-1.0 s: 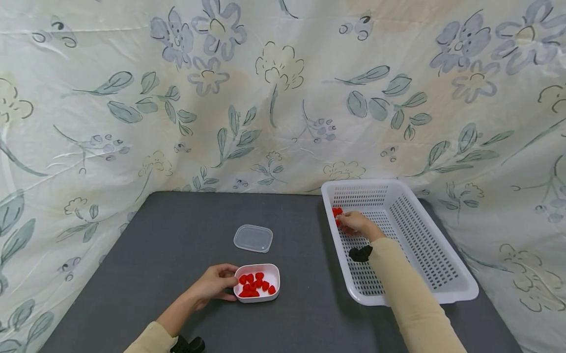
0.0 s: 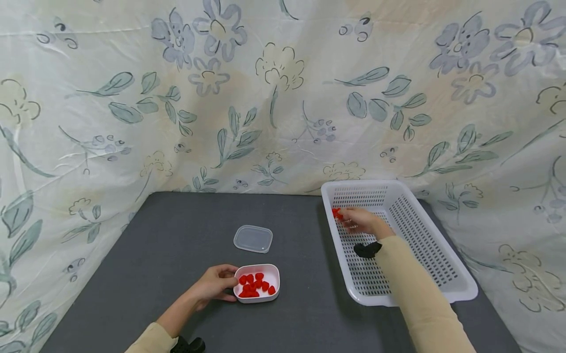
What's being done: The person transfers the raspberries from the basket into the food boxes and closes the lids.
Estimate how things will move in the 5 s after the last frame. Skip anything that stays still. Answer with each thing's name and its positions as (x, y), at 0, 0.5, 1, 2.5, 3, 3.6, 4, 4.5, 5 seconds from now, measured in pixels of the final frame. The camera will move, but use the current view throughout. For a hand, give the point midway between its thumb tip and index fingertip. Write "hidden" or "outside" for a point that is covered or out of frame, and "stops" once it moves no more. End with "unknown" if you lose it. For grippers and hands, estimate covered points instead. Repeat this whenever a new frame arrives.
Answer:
red raspberry: (340, 217) (340, 208) (331, 208) (272, 262) (260, 278) (256, 285) stops
right hand: (342, 215) (342, 207) (332, 206) (269, 261) (259, 277) (260, 279) (262, 260) (281, 217) (318, 192)

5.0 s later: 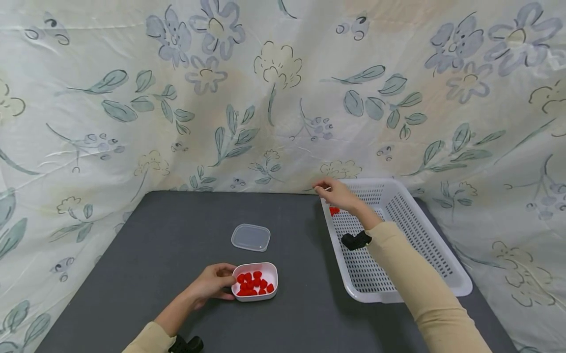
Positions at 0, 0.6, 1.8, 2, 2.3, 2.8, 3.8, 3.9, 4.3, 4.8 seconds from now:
red raspberry: hidden (333, 213) (333, 212) (333, 213) (335, 216) (335, 220) (333, 206) (328, 206) (307, 214) (284, 233)
right hand: (316, 188) (339, 200) (334, 211) (334, 212) (335, 213) (335, 217) (333, 202) (328, 203) (307, 212) (284, 233)

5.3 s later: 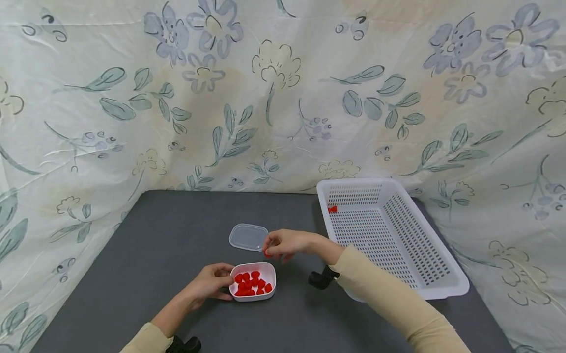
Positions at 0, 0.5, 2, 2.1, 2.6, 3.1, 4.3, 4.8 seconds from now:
red raspberry: (267, 253) (256, 272) hidden hidden hidden hidden hidden hidden
right hand: (267, 254) (256, 271) (279, 215) (285, 206) (318, 186) (333, 190) (339, 208) (337, 212)

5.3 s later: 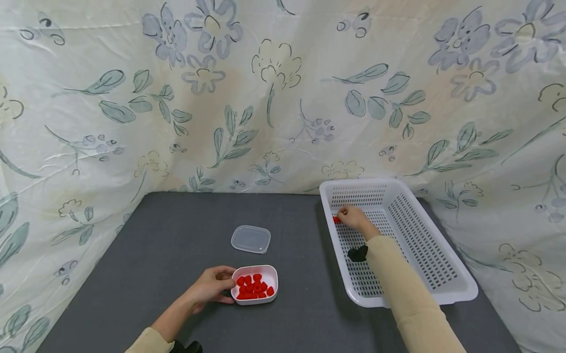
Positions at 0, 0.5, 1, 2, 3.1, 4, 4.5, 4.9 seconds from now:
red raspberry: (339, 220) (340, 224) (339, 226) (337, 221) (329, 207) (292, 229) (271, 257) (266, 270)
right hand: (342, 214) (343, 221) (341, 225) (338, 220) (330, 204) (290, 226) (269, 255) (264, 270)

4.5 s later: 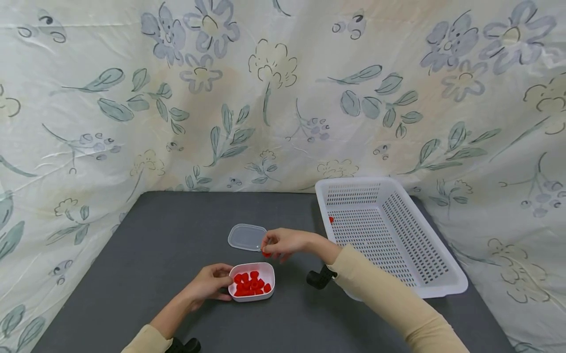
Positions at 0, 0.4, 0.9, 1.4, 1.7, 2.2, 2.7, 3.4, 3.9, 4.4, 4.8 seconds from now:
red raspberry: (266, 254) (261, 267) (260, 276) stops
right hand: (264, 252) (259, 267) (261, 264) (277, 220) (298, 198) (327, 191) (337, 203) (337, 218) (336, 221) stops

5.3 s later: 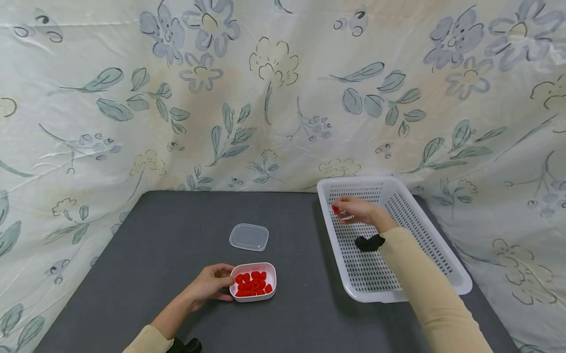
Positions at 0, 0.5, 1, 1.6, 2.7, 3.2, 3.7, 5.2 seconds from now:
red raspberry: (336, 209) (326, 203) (295, 224) (264, 255) (247, 274) stops
left hand: (237, 277) (237, 278) (237, 278) (240, 275) (240, 275) (238, 271) (228, 241) (227, 229)
right hand: (336, 207) (326, 201) (294, 221) (262, 253) (248, 272) (252, 253) (263, 234) (267, 230)

